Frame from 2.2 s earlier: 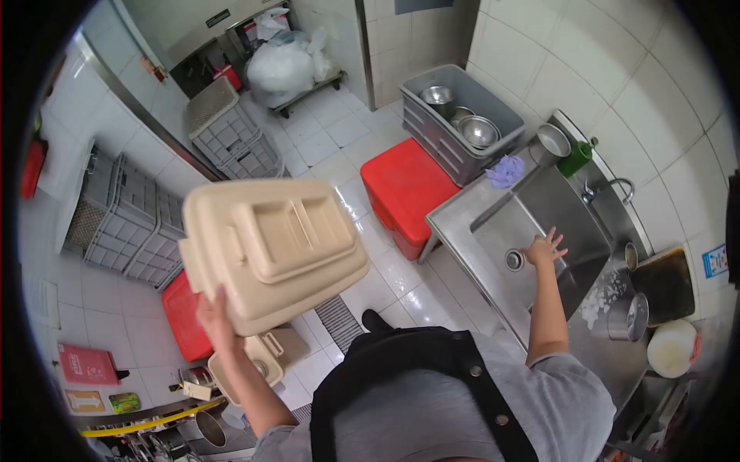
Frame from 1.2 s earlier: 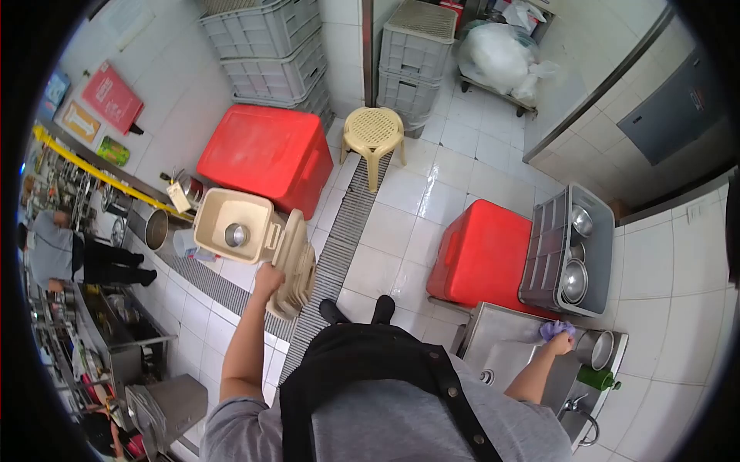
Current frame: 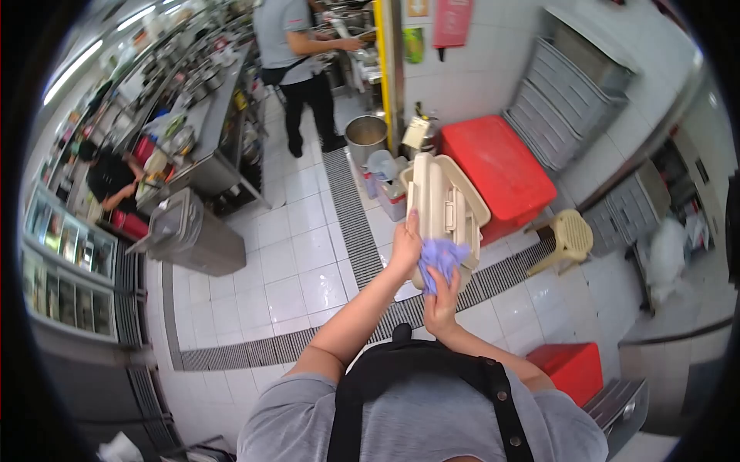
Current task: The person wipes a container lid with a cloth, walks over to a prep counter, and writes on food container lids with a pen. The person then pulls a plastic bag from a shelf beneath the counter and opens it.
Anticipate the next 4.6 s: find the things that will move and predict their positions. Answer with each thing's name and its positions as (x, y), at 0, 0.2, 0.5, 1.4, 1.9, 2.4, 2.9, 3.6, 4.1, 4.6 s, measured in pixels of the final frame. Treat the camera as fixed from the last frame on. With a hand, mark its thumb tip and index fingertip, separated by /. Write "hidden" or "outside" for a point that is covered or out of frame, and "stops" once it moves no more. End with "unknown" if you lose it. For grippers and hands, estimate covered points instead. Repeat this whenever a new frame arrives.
beige plastic container lid: (439, 219) (429, 228) (425, 252) (436, 279) (421, 241) (424, 223) (455, 236) (392, 233) (362, 250) (372, 249)
purple cloth: (442, 260) (444, 189) (489, 211) (499, 191) (527, 165) (461, 138) (486, 153) (448, 206) (395, 275) (395, 273)
left hand: (411, 210)/(427, 223) (418, 242)/(422, 252) (408, 297)/(414, 284) (397, 326)/(412, 306) (285, 297)/(331, 286) (420, 213)/(405, 213) (410, 251)/(410, 270) (335, 241)/(354, 241) (324, 266)/(327, 261) (338, 257)/(339, 251)
right hand: (430, 291)/(432, 266) (434, 210)/(446, 179) (456, 183)/(453, 176) (492, 158)/(482, 161) (527, 142)/(516, 140) (441, 145)/(474, 126) (478, 146)/(497, 141) (445, 197)/(441, 193) (393, 276)/(398, 263) (398, 275)/(395, 262)

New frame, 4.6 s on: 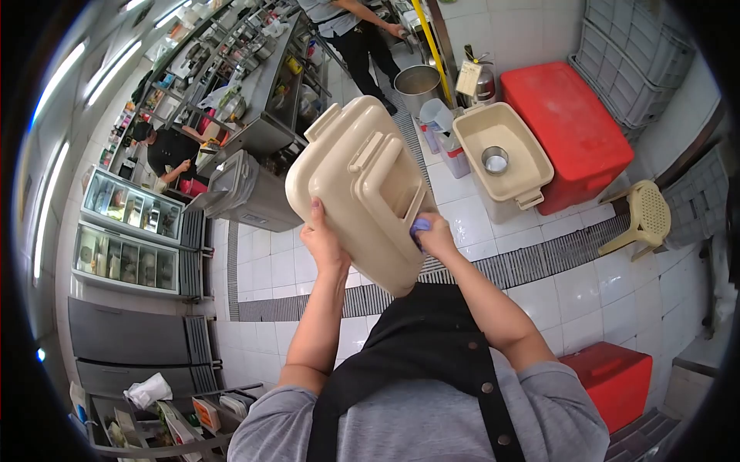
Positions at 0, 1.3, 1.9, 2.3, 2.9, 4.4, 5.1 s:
beige plastic container lid: (363, 193) (239, 260) (263, 266) (262, 230) (406, 140) (502, 151) (504, 148)
purple cloth: (420, 229) (277, 251) (279, 213) (362, 204) (412, 152) (535, 219) (521, 200)
left hand: (313, 199)/(328, 195) (226, 284)/(242, 288) (252, 323)/(268, 316) (196, 287)/(212, 276) (357, 142)/(374, 149) (457, 122)/(453, 139) (483, 114)/(471, 114)
right hand: (418, 230)/(416, 215) (292, 239)/(284, 242) (269, 216)/(266, 218) (363, 206)/(364, 206) (445, 155)/(431, 145) (537, 216)/(540, 224) (526, 203)/(533, 208)

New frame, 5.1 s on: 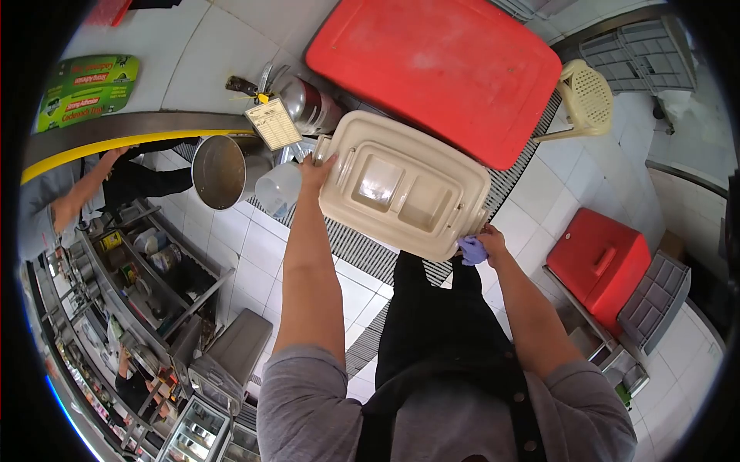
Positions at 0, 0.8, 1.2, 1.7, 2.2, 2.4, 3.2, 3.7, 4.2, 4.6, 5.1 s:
purple cloth: (472, 249) (461, 264) (414, 253) (416, 267) (416, 267) (416, 267) hidden hidden hidden hidden hidden
left hand: (337, 155)/(315, 155) (387, 315)/(382, 316) (417, 403)/(420, 401) (436, 429)/(443, 423) (373, 446)/(379, 439) (353, 446)/(360, 439) (293, 459)/(296, 453) (275, 438)/(281, 438) (208, 417)/(211, 416) (180, 392)/(183, 391) (160, 365)/(162, 364)
right hand: (474, 236)/(480, 223) (446, 233)/(442, 225) (422, 252)/(423, 240) (342, 392)/(337, 386) (313, 397)/(312, 391) (286, 413)/(287, 411) (274, 395)/(275, 393) (229, 410)/(229, 408) (213, 390)/(214, 388) (198, 387)/(200, 385) (154, 364)/(153, 361)

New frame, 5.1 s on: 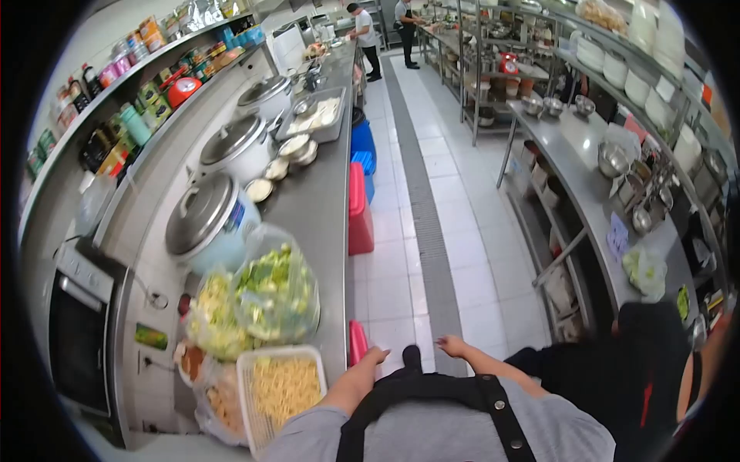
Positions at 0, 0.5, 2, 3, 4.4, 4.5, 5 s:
left hand: (392, 350)/(378, 351) (400, 237)/(390, 244) (377, 112)/(379, 118) (365, 76)/(364, 79) (372, 52)/(371, 55) (371, 51)/(371, 54) (359, 41)/(359, 43)
right hand: (437, 346)/(434, 341) (502, 307)/(501, 310) (449, 108)/(450, 110) (423, 83)/(423, 85) (400, 51)/(401, 53) (400, 51)/(402, 53) (352, 32)/(350, 32)

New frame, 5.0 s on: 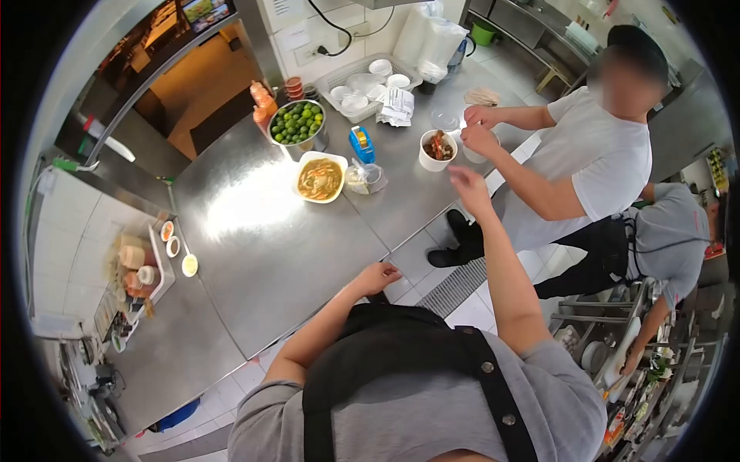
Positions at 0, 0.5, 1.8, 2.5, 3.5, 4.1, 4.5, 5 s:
clear round plastic lid: (445, 118) (441, 119) (435, 146) (430, 155) (428, 158) (428, 158) (429, 162) (430, 164)
white paper food tub: (437, 150) (437, 150) (436, 149) (430, 158) (428, 161) (428, 160) (429, 164) (430, 165)
left hand: (399, 276)/(395, 272) (384, 241)/(380, 239) (426, 152)/(421, 147) (417, 145)/(415, 141) (424, 140)/(428, 142) stops
right hand: (454, 180)/(451, 169) (435, 120)/(450, 106) (431, 161)/(424, 128) (421, 165)/(436, 132) (421, 165)/(436, 130) (423, 159)/(437, 129) (444, 143)/(441, 143) (443, 142)/(441, 144)

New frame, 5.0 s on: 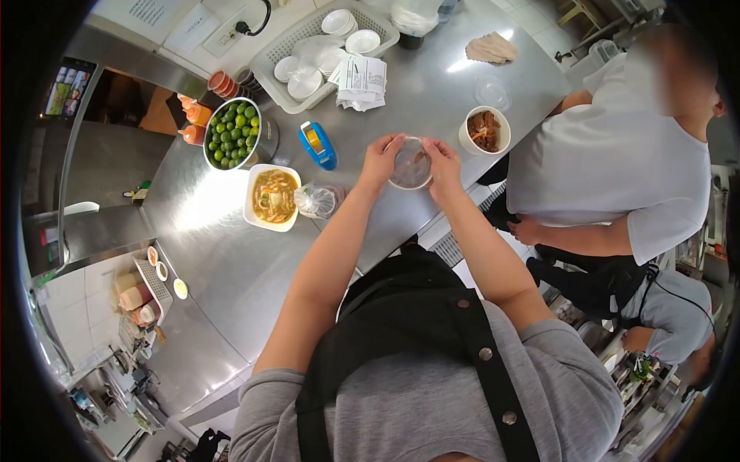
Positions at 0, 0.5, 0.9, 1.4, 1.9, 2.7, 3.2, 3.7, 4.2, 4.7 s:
blue tape dispenser: (317, 146) (317, 146) (317, 146) (315, 148) (320, 135) stops
strip of clear tape: hidden hidden hidden hidden (324, 168) (384, 239) (435, 213) (451, 179) (439, 166) hidden
strip of clear tape: hidden hidden hidden hidden hidden hidden (320, 141) (332, 140) (372, 152) hidden
left hand: (400, 136)/(408, 139) (427, 173)/(424, 140) (425, 186)/(405, 140) (295, 152)/(299, 152) (309, 135)/(321, 145) (330, 154)/(326, 150) (325, 142)/(306, 131) (353, 138)/(336, 133) (379, 152)/(365, 144) (389, 154)/(389, 157)
right hand: (425, 141)/(423, 141) (431, 166)/(435, 164) (429, 165)/(434, 143) (322, 149)/(330, 150) (330, 176)/(336, 172) (386, 246)/(392, 241) (430, 214)/(434, 212) (460, 183)/(463, 187) (435, 173)/(440, 171) (438, 174)/(436, 169)

